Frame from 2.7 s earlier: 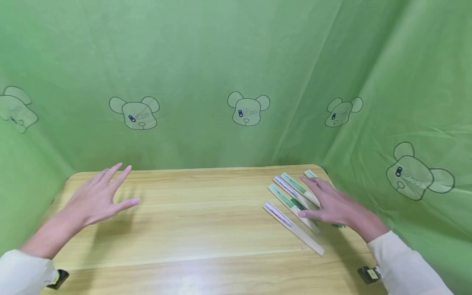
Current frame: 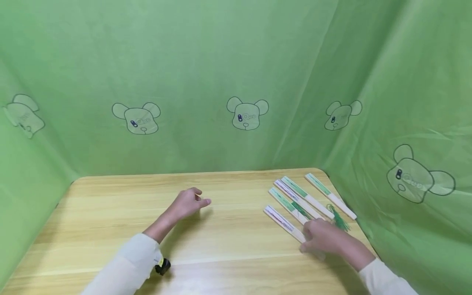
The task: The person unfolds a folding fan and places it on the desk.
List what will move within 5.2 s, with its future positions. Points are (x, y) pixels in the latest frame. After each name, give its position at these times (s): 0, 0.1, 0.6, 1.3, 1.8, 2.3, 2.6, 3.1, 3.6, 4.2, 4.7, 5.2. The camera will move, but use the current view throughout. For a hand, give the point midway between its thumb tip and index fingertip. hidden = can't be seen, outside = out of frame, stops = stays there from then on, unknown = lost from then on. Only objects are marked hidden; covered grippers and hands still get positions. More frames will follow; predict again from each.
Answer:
white folding fan with red blossom print: (294, 231) (294, 231) (294, 231) (293, 232) (291, 230) (287, 231) (285, 232) (283, 233) (279, 233) (276, 232) (274, 233) (267, 231)
left hand: (218, 196) (220, 196) (228, 201) (239, 206) (248, 209) (255, 211) (257, 212) (261, 212) (261, 212) (261, 212) (259, 213) (254, 211)
right hand: (314, 243) (314, 244) (315, 245) (313, 244) (311, 241) (308, 241) (306, 242) (302, 242) (299, 243) (297, 242) (295, 241) (285, 240)

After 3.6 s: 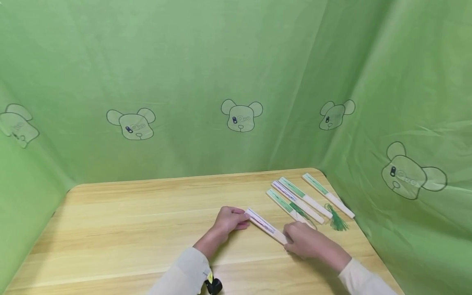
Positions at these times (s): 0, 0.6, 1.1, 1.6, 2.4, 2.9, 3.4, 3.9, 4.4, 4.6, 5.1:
white folding fan with red blossom print: (277, 234) (274, 233) (272, 234) (265, 232) (248, 237) (240, 242) (231, 239) (225, 237) (218, 237) (218, 237) (215, 233)
left hand: (259, 214) (259, 214) (257, 214) (252, 213) (240, 208) (234, 211) (235, 220) (233, 230) (230, 243) (229, 244) (226, 241)
right hand: (297, 243) (295, 243) (293, 242) (283, 241) (269, 243) (258, 250) (248, 248) (239, 248) (233, 249) (232, 249) (230, 246)

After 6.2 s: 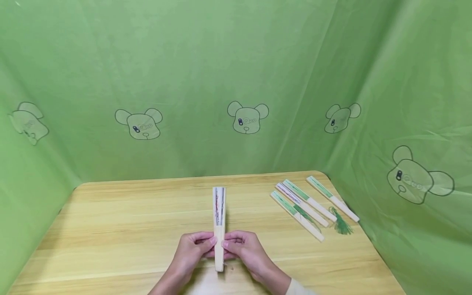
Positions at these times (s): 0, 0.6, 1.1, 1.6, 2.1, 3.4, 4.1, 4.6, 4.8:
white folding fan with red blossom print: (219, 229) (218, 227) (218, 225) (219, 225) (218, 225) (217, 222) (217, 218) stops
left hand: (229, 236) (228, 235) (227, 234) (226, 233) (225, 235) (224, 236) (221, 233) stops

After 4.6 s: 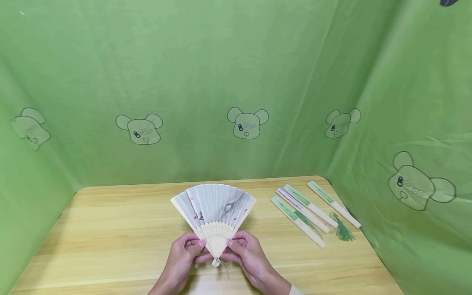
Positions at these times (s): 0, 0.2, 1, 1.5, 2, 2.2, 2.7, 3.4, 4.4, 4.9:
white folding fan with red blossom print: (215, 221) (215, 221) (216, 221) (217, 219) (217, 218) (219, 218) (219, 215) (222, 212) (221, 208) (219, 207)
left hand: (218, 239) (217, 239) (212, 236) (211, 234) (211, 234) (210, 235) (205, 234) (207, 236) (204, 231) (201, 232)
right hand: (239, 238) (239, 238) (242, 238) (242, 235) (244, 236) (246, 236) (248, 233) (255, 233) (259, 229) (257, 229)

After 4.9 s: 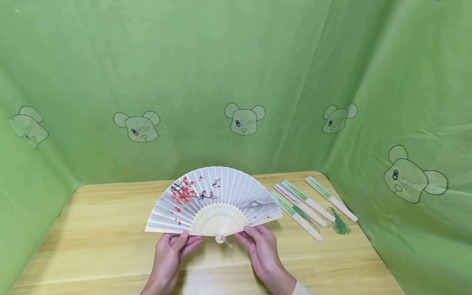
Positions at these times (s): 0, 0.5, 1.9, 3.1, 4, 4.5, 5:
white folding fan with red blossom print: (218, 203) (213, 201) (191, 199) (166, 199) (144, 204) (135, 205) (126, 203)
left hand: (200, 228) (196, 226) (171, 221) (143, 225) (115, 229) (108, 227) (99, 220)
right hand: (255, 224) (252, 223) (232, 213) (210, 204) (200, 204) (197, 204) (192, 207)

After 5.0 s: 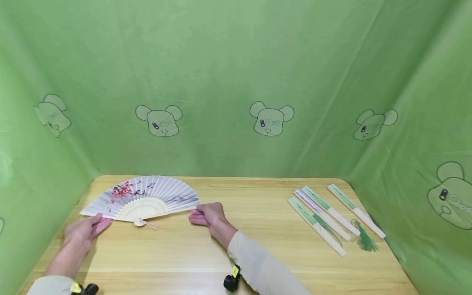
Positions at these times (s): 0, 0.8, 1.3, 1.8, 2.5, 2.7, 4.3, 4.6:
white folding fan with red blossom print: (142, 198) (134, 198) stops
left hand: (116, 213) (110, 201) (105, 202) (104, 204) (105, 207) (104, 209) (106, 210) (108, 212)
right hand: (208, 207) (193, 220) (189, 225) (190, 224) (193, 219) (193, 217) (195, 219) (200, 223)

